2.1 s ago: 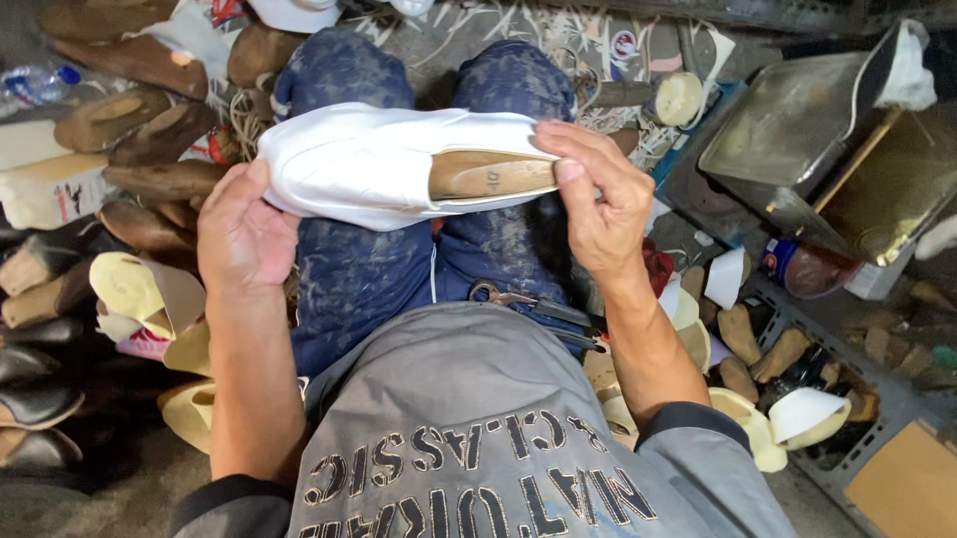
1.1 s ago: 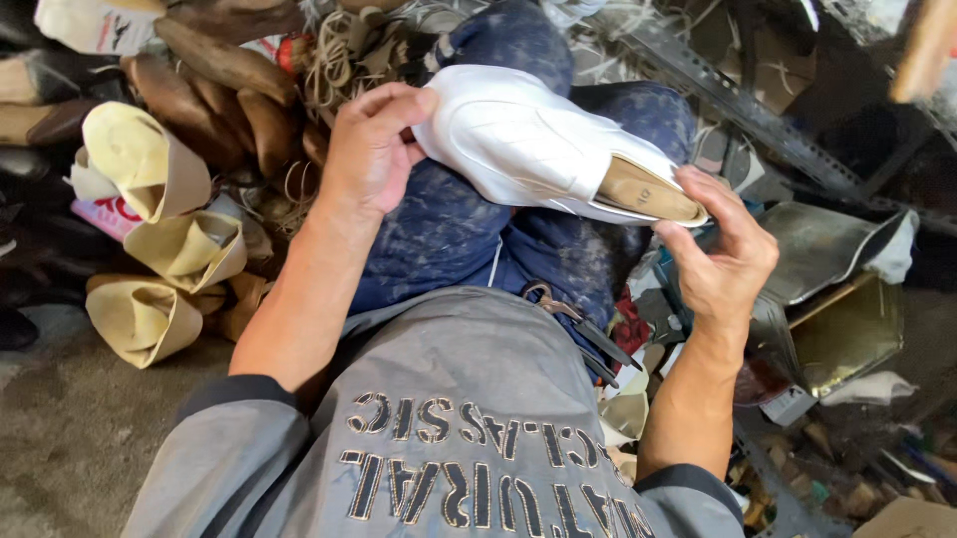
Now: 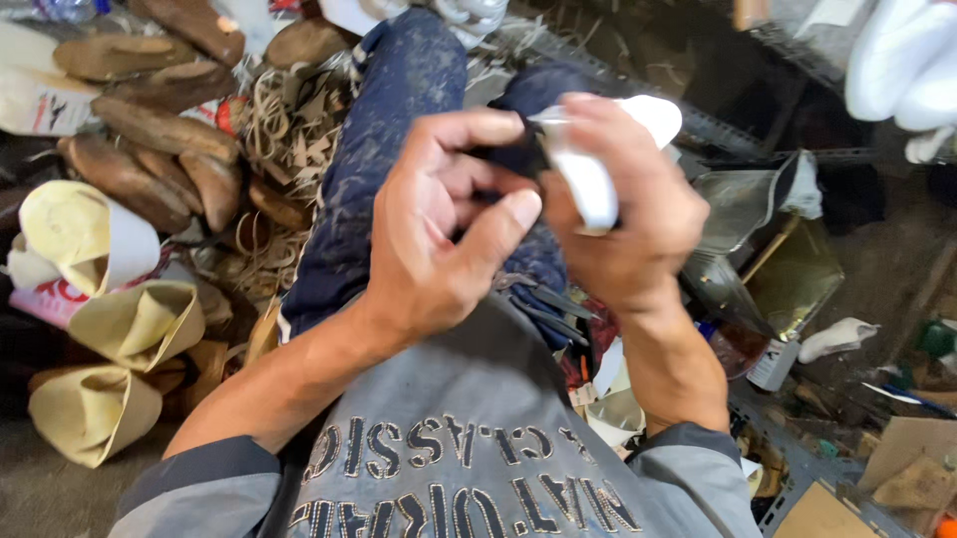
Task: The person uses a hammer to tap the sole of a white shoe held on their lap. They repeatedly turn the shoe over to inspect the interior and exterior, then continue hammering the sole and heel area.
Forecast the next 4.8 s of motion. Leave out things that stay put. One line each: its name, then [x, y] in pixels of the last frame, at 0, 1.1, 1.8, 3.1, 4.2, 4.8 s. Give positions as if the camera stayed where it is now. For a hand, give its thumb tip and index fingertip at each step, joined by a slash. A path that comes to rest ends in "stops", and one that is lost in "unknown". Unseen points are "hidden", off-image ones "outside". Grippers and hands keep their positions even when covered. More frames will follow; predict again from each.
white shoe on wooden last: [601, 157] [610, 218] [583, 220] [457, 85] [473, 164] [449, 88]
metal pincers with dark handles: [556, 311] [556, 311] [556, 311] [536, 278] [586, 310] [529, 214]
left hand: [524, 203]/[506, 147] [588, 256]/[625, 213] [601, 254]/[628, 207] [486, 122]/[487, 44] [534, 228]/[555, 189] [487, 164]/[492, 66]
right hand: [558, 186]/[570, 137] [579, 229]/[577, 199] [606, 268]/[610, 134] [556, 292]/[543, 284] [584, 355]/[569, 365] [526, 255]/[514, 261]

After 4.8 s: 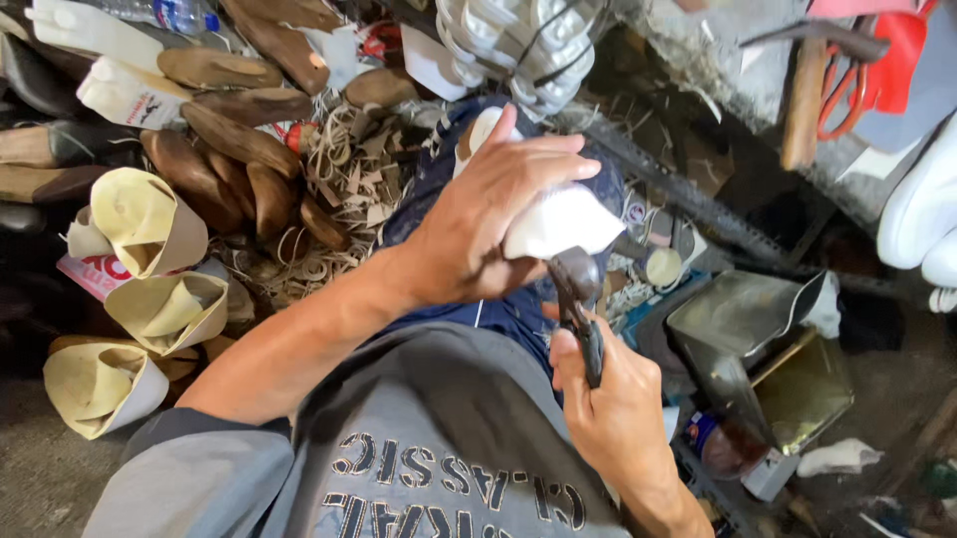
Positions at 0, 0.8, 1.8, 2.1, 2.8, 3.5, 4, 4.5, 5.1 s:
white shoe on wooden last: [538, 194] [538, 204] [548, 202] [513, 171] [504, 182] [504, 199] [510, 265] [506, 254] [543, 235]
metal pincers with dark handles: [579, 306] [592, 365] [590, 330] [565, 272] [547, 298] [551, 292] hidden hidden [554, 361]
hammer with wooden handle: [806, 87] [806, 87] [806, 87] [806, 87] [806, 87] [806, 87] [806, 87] [740, 162] [690, 218]
left hand: [556, 264]/[581, 186] [539, 267]/[589, 209] [554, 284]/[593, 210] [504, 243]/[556, 161] [503, 240]/[548, 160] [531, 253]/[552, 190] [538, 382]/[541, 326] [529, 371]/[535, 347] [568, 181]/[583, 166]
right hand: [568, 343]/[552, 342] [586, 410]/[569, 365] [585, 381]/[565, 361] [547, 309]/[541, 308] [531, 314]/[521, 339] [540, 323]/[533, 339] [716, 253]/[734, 219] unknown

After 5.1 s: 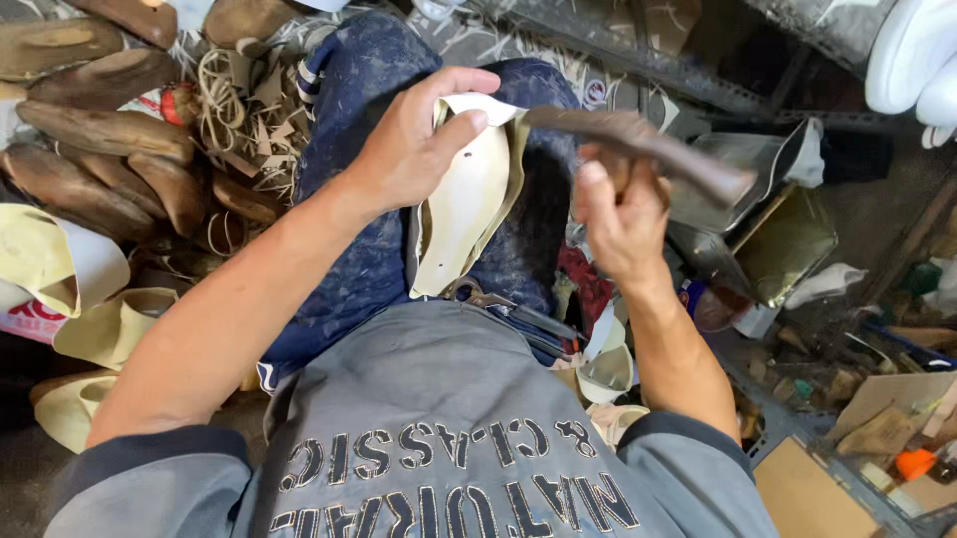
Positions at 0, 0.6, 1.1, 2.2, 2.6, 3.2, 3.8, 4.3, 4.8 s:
hammer with wooden handle: [628, 157] [592, 160] [542, 239] [528, 267] [528, 267] [528, 267] [518, 261] [565, 144] [561, 164]
left hand: [479, 121]/[496, 90] [468, 130]/[508, 96] [481, 120]/[480, 56] [491, 125]/[495, 63] [486, 123]/[489, 60] [480, 145]/[495, 60] [482, 146]/[504, 86] [500, 159]/[510, 101] [495, 157]/[513, 97]
right hand: [593, 173]/[593, 160] [556, 193]/[557, 168] [546, 228]/[552, 266] unknown

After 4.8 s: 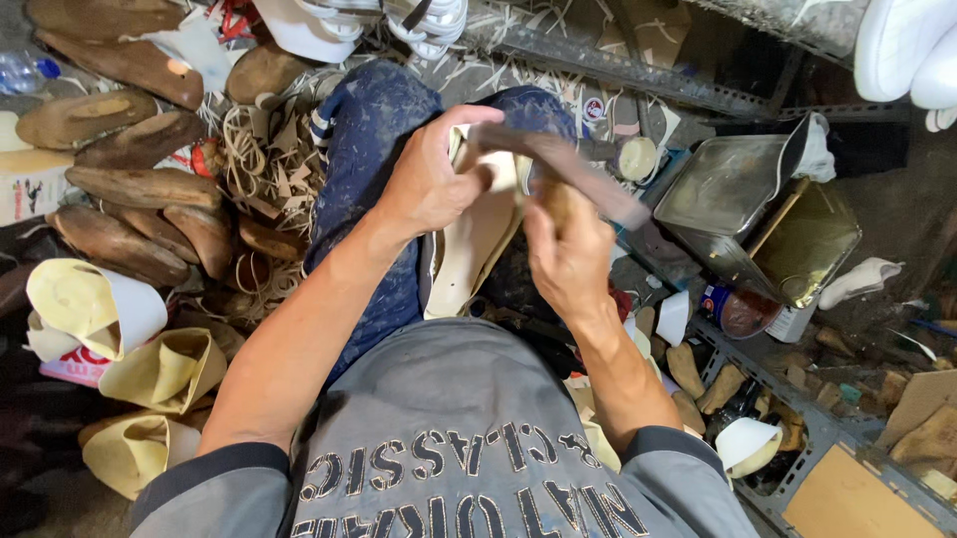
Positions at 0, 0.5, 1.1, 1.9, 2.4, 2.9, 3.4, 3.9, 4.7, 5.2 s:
white shoe on wooden last: [473, 221] [469, 206] [464, 199] [468, 253] [463, 224] [455, 181] [457, 164] [464, 175] [481, 162] [477, 163]
metal pincers with dark handles: [534, 325] [534, 325] [548, 327] [502, 338] [492, 306] [478, 245] [477, 226] [479, 254] [464, 250] [472, 224]
left hand: [490, 179]/[502, 122] [385, 249]/[356, 185] [405, 275]/[366, 216] [432, 328]/[427, 289] [428, 280]/[410, 247] [409, 224]/[394, 186] [408, 207]/[397, 167] [413, 220]/[400, 177] [438, 195]/[423, 144] [426, 200]/[420, 142]

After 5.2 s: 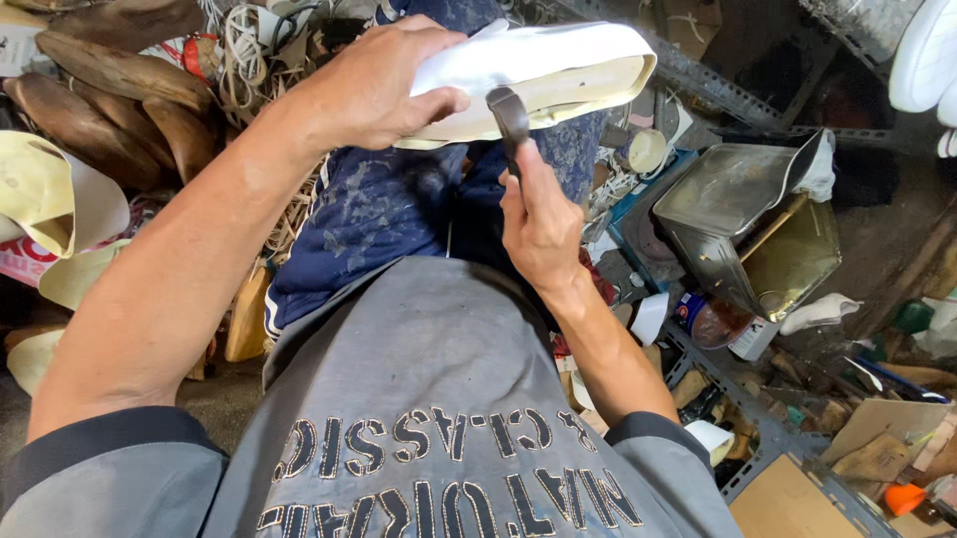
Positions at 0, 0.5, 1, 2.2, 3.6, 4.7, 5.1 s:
white shoe on wooden last: [523, 78] [554, 34] [505, 79] [507, 72] [509, 90] [528, 70] [526, 68]
metal pincers with dark handles: [513, 134] [579, 205] [565, 177] [544, 216] [605, 192] [585, 138] [580, 137]
left hand: [462, 106]/[465, 45] [651, 45]/[618, 18] [529, 145]/[549, 42] [531, 128]/[561, 59] [534, 145]/[563, 74] [556, 114]/[564, 48] [555, 118]/[583, 45]
right hand: [514, 179]/[512, 135] [555, 235]/[558, 219] [558, 224]/[566, 185] [551, 238]/[533, 241] [591, 234]/[565, 211] [585, 183]/[572, 158] [586, 180]/[573, 156]

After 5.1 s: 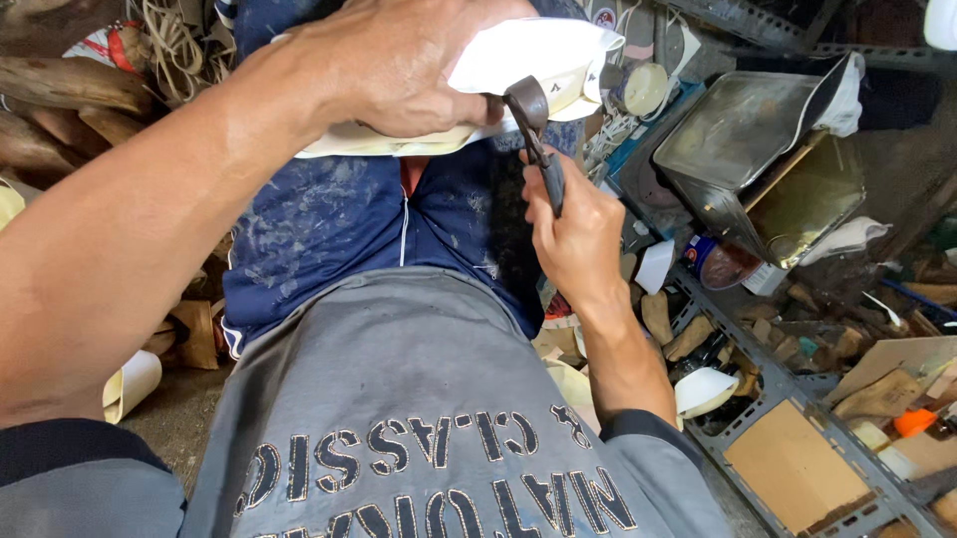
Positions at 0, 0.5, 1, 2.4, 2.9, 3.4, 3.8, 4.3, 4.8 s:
white shoe on wooden last: [461, 75] [454, 106] [440, 97] [446, 172] [434, 189] [425, 184] [409, 144] stops
metal pincers with dark handles: [538, 142] [530, 193] [522, 178] [595, 200] [632, 198] [556, 208] [573, 190] stops
left hand: [501, 132]/[527, 36] [484, 159]/[555, 82] [516, 142]/[512, 80] [497, 232]/[501, 161] [408, 257]/[416, 222] [369, 138]/[455, 120] [340, 105]/[435, 86] [338, 103]/[436, 76] [342, 106]/[444, 83]
right hand: [548, 191]/[532, 166] [530, 222]/[533, 222] [529, 213]/[528, 211] [579, 217]/[586, 189] [605, 210]/[598, 198] [544, 224]/[529, 210] [554, 208]/[537, 196] stops

